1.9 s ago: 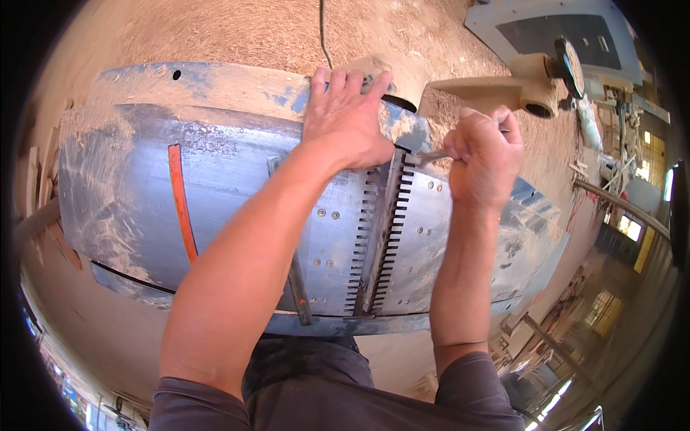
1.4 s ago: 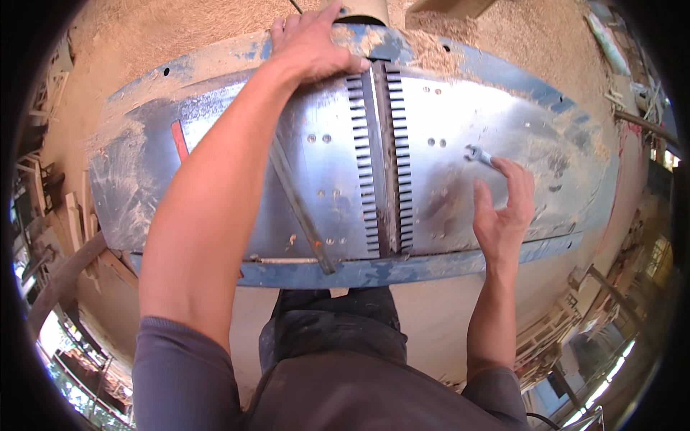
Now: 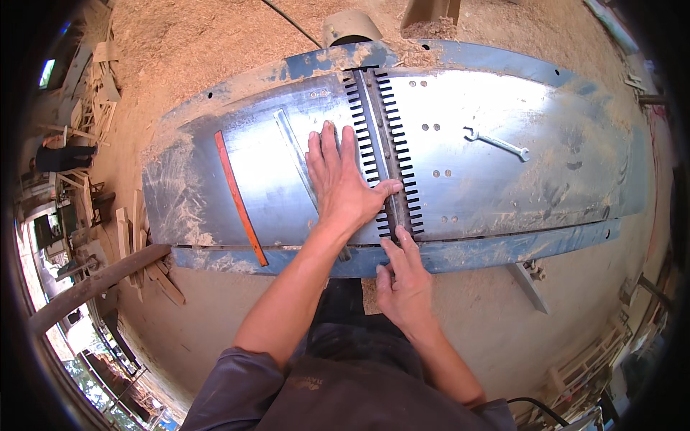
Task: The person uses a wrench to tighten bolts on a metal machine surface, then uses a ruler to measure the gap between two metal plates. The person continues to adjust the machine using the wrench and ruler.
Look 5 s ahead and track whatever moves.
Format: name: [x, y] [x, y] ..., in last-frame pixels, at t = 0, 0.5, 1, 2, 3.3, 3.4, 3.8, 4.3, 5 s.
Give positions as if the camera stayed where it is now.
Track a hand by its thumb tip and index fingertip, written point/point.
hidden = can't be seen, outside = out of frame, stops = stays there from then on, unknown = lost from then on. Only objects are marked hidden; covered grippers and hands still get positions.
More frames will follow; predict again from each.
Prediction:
left hand: [392, 186]/[343, 130] [386, 184]/[340, 130] [398, 176]/[342, 126] [391, 174]/[341, 126] [393, 171]/[340, 127] [393, 171]/[342, 127] [386, 173]/[341, 127] stops
right hand: [384, 271]/[386, 241] [387, 265]/[388, 227] [394, 262]/[400, 222] [397, 262]/[395, 220] [406, 267]/[386, 232] [405, 264]/[388, 230] [408, 261]/[397, 224] [419, 228]/[409, 190] [406, 183]/[386, 148]

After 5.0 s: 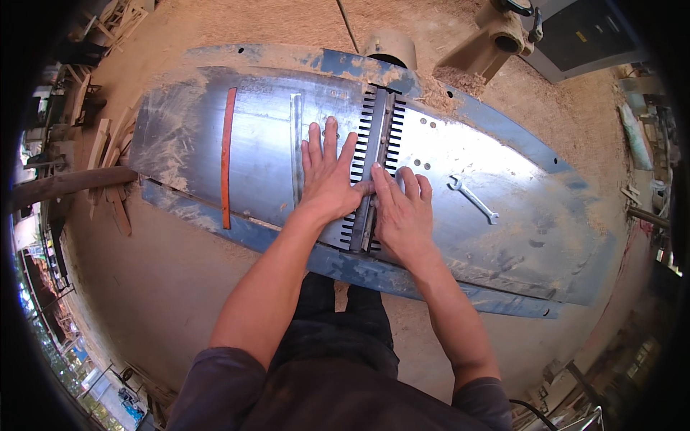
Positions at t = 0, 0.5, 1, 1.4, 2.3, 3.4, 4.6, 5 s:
silver open-end wrench: [474, 200] [474, 200] [471, 190] [479, 211] [438, 173] [413, 207] [412, 184] [412, 145]
left hand: [370, 183]/[350, 133] [379, 185]/[359, 134] [374, 179]/[354, 135] [369, 181]/[358, 143] [366, 182]/[359, 150] [370, 182]/[365, 151] stops
right hand: [383, 202]/[378, 166] [405, 146]/[406, 149] [454, 183]/[458, 172] [486, 222]/[485, 204] [433, 175]/[430, 171] [398, 198]/[394, 193] [397, 185]/[396, 179] [404, 153]/[405, 146]

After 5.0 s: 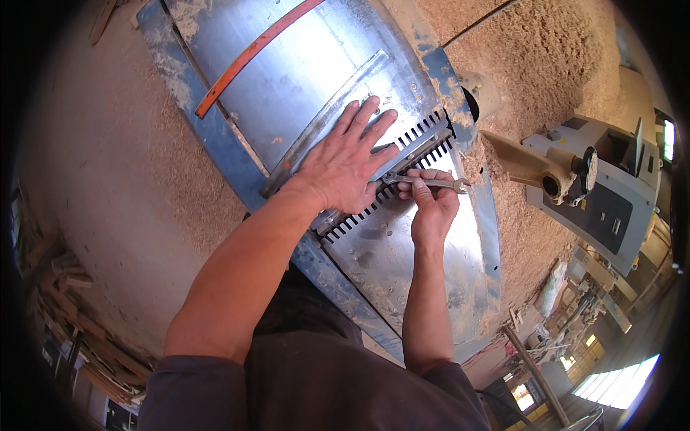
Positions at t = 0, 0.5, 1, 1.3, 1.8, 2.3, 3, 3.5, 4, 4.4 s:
silver open-end wrench: [427, 182] [397, 217] [428, 174] [424, 196] [425, 182] [437, 215] [427, 234] stops
left hand: [370, 182]/[390, 148] [370, 182]/[392, 150] [373, 180]/[394, 147] [373, 182]/[393, 146] [368, 183]/[389, 148] [369, 179]/[385, 149] [315, 261]/[308, 232] [307, 251]/[298, 223] [301, 252]/[299, 225] [309, 253]/[298, 224]
right hand: [415, 181]/[419, 176] [384, 206]/[391, 207] [425, 171]/[428, 167] [411, 191]/[422, 187] [420, 176]/[424, 173] [434, 209]/[439, 200] [456, 142]/[466, 116] [457, 136]/[462, 108] [456, 140]/[460, 109] [457, 132]/[458, 100]

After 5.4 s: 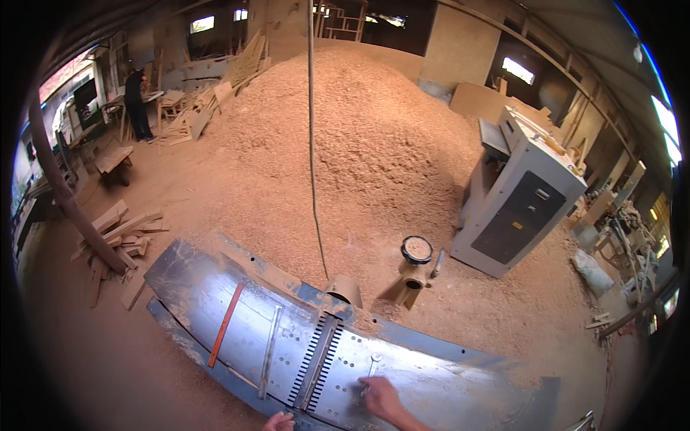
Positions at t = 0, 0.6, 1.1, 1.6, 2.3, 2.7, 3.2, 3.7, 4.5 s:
orange and silver planer blade: [270, 351] [270, 351] [271, 346] [269, 348] [272, 345] [267, 344] [282, 368] [299, 424] [363, 382]
left hand: [294, 424]/[291, 415] [271, 395]/[261, 380] [274, 396]/[263, 375] [265, 391]/[260, 377] [269, 392]/[269, 372] [261, 387]/[253, 360] [281, 416]/[262, 387] [270, 419]/[276, 414] [329, 420]/[329, 413]
right hand: [369, 393]/[364, 384] [304, 417]/[301, 404] [289, 405]/[292, 394] [281, 401]/[284, 392] [283, 415]/[281, 407] [281, 413]/[280, 404] [284, 399]/[284, 395] outside [369, 383]/[364, 388]

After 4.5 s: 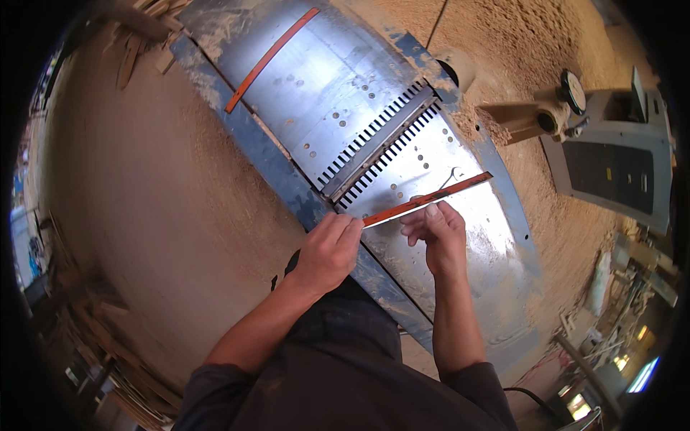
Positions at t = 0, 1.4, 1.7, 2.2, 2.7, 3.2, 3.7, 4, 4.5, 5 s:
orange and silver planer blade: [428, 199] [390, 149] [387, 146] [384, 146] [389, 146] [388, 147] [385, 146] [386, 147] stops
left hand: [354, 233]/[359, 223] [331, 208]/[330, 202] [330, 210]/[333, 201] [326, 214]/[331, 204] [329, 212]/[331, 209] [329, 214]/[333, 207] [329, 212]/[333, 207] [329, 213]/[334, 207] [335, 217]/[338, 208] [332, 220]/[339, 210]
right hand: [430, 204]/[416, 208] [401, 133]/[402, 145] [396, 130]/[398, 144] [411, 127]/[408, 137] [445, 100]/[450, 88] [446, 99]/[448, 84] [440, 98]/[450, 81] [441, 99]/[453, 83] [445, 102]/[455, 86] [445, 104]/[457, 87]

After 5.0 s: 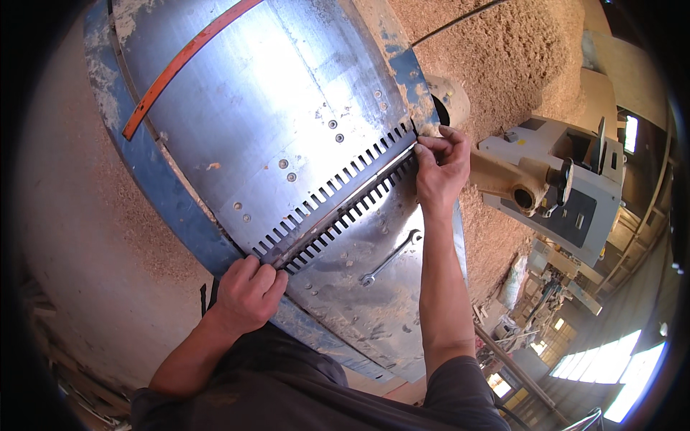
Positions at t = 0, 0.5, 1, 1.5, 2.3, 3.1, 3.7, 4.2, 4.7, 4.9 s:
left hand: [269, 284]/[278, 275] [272, 285]/[278, 274] [270, 279]/[274, 275] [269, 280]/[272, 274] [263, 285]/[260, 278] [272, 289]/[268, 272] [272, 296]/[264, 273] stops
right hand: [421, 146]/[441, 130] [420, 145]/[441, 129] [424, 138]/[445, 121] [427, 136]/[447, 120] [428, 134]/[447, 120] [426, 137]/[444, 121] [429, 143]/[440, 121] [431, 144]/[437, 117] [435, 145]/[441, 117] [436, 143]/[442, 113]

